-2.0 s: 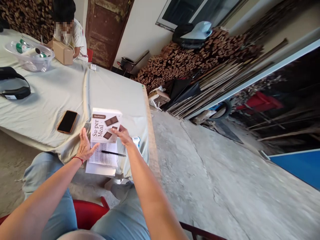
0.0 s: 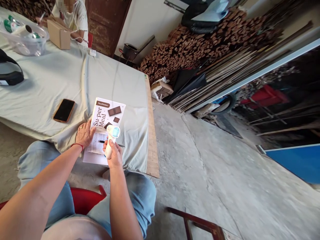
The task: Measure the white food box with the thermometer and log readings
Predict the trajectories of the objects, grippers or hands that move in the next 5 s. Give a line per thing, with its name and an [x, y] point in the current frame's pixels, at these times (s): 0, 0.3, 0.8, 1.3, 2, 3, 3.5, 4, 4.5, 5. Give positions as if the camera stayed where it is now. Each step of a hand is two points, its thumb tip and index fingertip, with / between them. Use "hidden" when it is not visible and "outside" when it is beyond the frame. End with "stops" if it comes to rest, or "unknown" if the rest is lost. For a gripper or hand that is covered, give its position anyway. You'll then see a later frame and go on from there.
white Super Meal food box: [107, 116] [108, 116] [107, 117] [107, 116] [99, 106] stops
white and blue infrared thermometer: [111, 139] [111, 138] [134, 135] [134, 137] stops
black pen: [103, 141] [103, 141] [103, 141] [110, 143] [119, 138] [126, 126] [124, 128] stops
left hand: [94, 127]/[92, 120] [95, 127]/[92, 120] [98, 130]/[91, 120] [100, 128]/[93, 121] [96, 127]/[93, 119] [111, 143]/[111, 132] stops
right hand: [109, 139]/[107, 142] [109, 140]/[106, 141] [127, 138]/[131, 136] [116, 144]/[113, 143] [121, 141]/[120, 141] [117, 129]/[117, 130] stops

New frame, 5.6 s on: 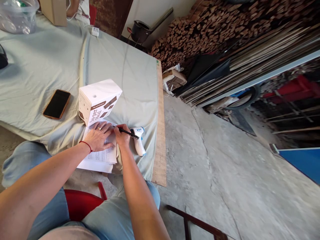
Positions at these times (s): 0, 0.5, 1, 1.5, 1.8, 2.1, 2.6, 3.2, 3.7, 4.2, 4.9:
white Super Meal food box: [99, 101] [99, 101] [99, 101] [99, 101] [99, 101] [99, 101] [99, 101] [97, 99] [100, 111] [101, 110] [103, 109]
white and blue infrared thermometer: [138, 140] [138, 140] [138, 140] [138, 140] [138, 140] [138, 140] [138, 140] [138, 134] [138, 132] [107, 141] [105, 141]
black pen: [127, 132] [127, 132] [130, 133] [128, 132] [131, 133] [130, 133] [124, 133] [120, 140] stops
left hand: [111, 144]/[112, 130] [111, 144]/[112, 130] [111, 144]/[112, 131] [112, 144]/[112, 131] [111, 144]/[112, 131] [111, 144]/[112, 131] [110, 141]/[110, 133] [92, 120]/[77, 104] [88, 120]/[86, 112] unknown
right hand: [117, 127]/[116, 128] [117, 128]/[117, 129] [118, 128]/[118, 129] [118, 128]/[118, 129] [120, 128]/[119, 129] [119, 128]/[119, 129] [126, 128]/[124, 120] [133, 136]/[138, 129] [132, 133]/[134, 130] [105, 141]/[109, 133] [102, 141]/[106, 135]

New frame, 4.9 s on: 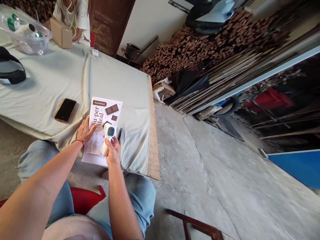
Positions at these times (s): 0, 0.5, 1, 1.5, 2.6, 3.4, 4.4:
white Super Meal food box: [105, 114] [104, 114] [105, 104] [101, 108] stops
white and blue infrared thermometer: [108, 137] [134, 137] [135, 141] stops
black pen: [119, 135] [119, 135] [123, 137] stops
left hand: [97, 124]/[91, 116] [98, 126]/[90, 116] [96, 115]/[87, 106] [107, 136]/[108, 126] [109, 141]/[110, 133] stops
right hand: [105, 138]/[108, 135] [129, 139]/[133, 136] [123, 135]/[121, 130] [120, 130]/[117, 128] [116, 132]/[113, 131] stops

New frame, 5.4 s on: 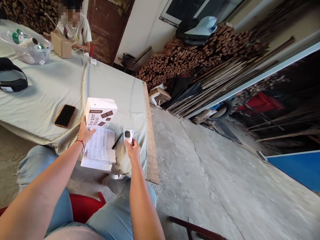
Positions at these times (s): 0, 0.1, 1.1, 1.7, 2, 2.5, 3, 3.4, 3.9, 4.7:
white and blue infrared thermometer: [129, 138] [115, 136] [107, 132] [104, 125] [104, 125] [106, 125] [132, 138] [134, 141] stops
black pen: [118, 141] [118, 141] [118, 141] [118, 141] [118, 141] [118, 141] [118, 141] [116, 141] [125, 138] [122, 138]
left hand: [94, 127]/[86, 116] [92, 124]/[86, 116] [91, 121]/[86, 115] [87, 118]/[87, 115] [92, 119]/[88, 116] [91, 119]/[88, 116] [92, 120]/[89, 115] [93, 122]/[89, 115] [95, 126]/[89, 114] [104, 138]/[109, 138]
right hand: [124, 140]/[126, 139] [113, 137]/[112, 136] [104, 132]/[103, 131] [101, 129]/[102, 128] [101, 127]/[103, 128] [104, 128]/[105, 127] [132, 142]/[134, 139] [122, 142]/[117, 141] [119, 137]/[119, 136] [115, 135]/[114, 136]

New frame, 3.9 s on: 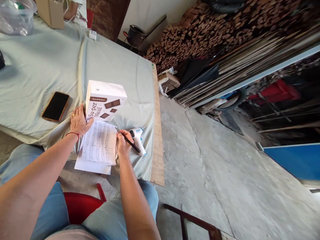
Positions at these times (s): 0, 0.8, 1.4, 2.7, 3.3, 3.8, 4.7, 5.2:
white and blue infrared thermometer: [138, 140] [138, 140] [138, 140] [138, 140] [138, 140] [126, 131] [106, 125] [106, 123]
black pen: [129, 141] [124, 138] [123, 138] [123, 138] [117, 138] [117, 141] stops
left hand: [91, 119]/[84, 105] [101, 134]/[108, 133] [101, 135]/[107, 133] [101, 134]/[107, 132] [87, 116]/[77, 103] [87, 114]/[83, 107] [87, 113]/[84, 109] [91, 117]/[83, 108]
right hand: [120, 133]/[119, 132] [115, 131]/[114, 132] [115, 132]/[113, 132] [116, 131]/[115, 133] [125, 137]/[124, 130] [123, 134]/[125, 128] [105, 127]/[109, 121] [106, 126]/[109, 121]

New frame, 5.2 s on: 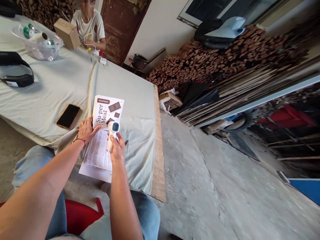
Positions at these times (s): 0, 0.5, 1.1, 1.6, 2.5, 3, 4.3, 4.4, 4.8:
white and blue infrared thermometer: [113, 133] [140, 146] [140, 151] [140, 151] [140, 151] [140, 151] [140, 151] [140, 151] [137, 144]
black pen: [121, 151] [121, 151] [133, 149] [129, 151] [126, 149] [126, 149] [122, 148] stops
left hand: [99, 126]/[92, 118] [95, 128]/[94, 124] [102, 140]/[110, 138] [104, 141]/[112, 139] [104, 140]/[112, 139] [104, 140]/[111, 139] [98, 136]/[99, 134] [96, 133]/[96, 129] [97, 126]/[93, 116]
right hand: [112, 135]/[115, 132] [134, 149]/[135, 145] [126, 146]/[125, 144] [120, 143]/[118, 143] [117, 142]/[116, 143] [118, 142]/[116, 143] [127, 147]/[126, 138] [130, 148]/[129, 139] [136, 148]/[137, 146]

